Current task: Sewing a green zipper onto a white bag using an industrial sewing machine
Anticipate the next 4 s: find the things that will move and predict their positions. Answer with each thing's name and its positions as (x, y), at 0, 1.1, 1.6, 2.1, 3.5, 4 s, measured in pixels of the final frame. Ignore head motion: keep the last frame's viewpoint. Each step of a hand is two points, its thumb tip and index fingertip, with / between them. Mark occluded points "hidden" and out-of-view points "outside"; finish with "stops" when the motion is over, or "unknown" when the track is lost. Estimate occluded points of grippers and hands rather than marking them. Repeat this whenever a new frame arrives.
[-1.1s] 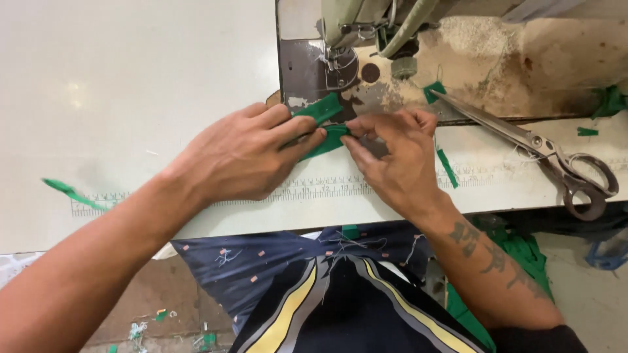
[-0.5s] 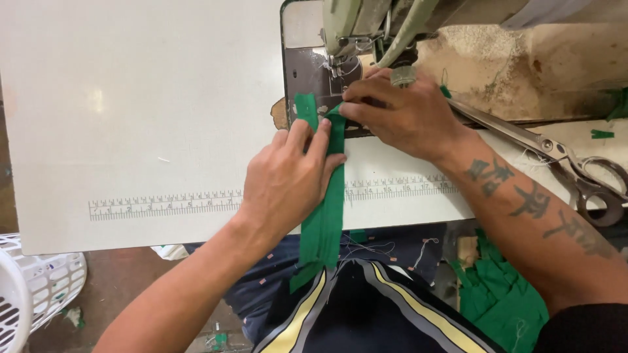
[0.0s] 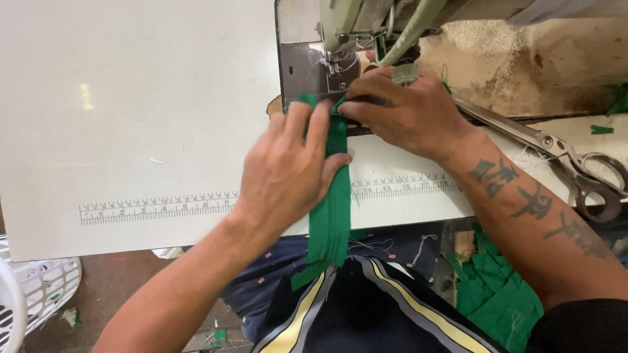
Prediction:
green zipper: (330, 194) (335, 184) (337, 182) (336, 183) (339, 184) (342, 178)
left hand: (351, 159)/(323, 124) (332, 121)/(329, 110) (330, 115)/(339, 109) (326, 120)/(340, 109) (334, 124)/(324, 124) (337, 146)/(331, 123)
right hand: (360, 96)/(347, 108) (341, 156)/(342, 117) (340, 155)/(342, 120) (343, 147)/(356, 100) (340, 148)/(346, 104) (344, 143)/(339, 91)

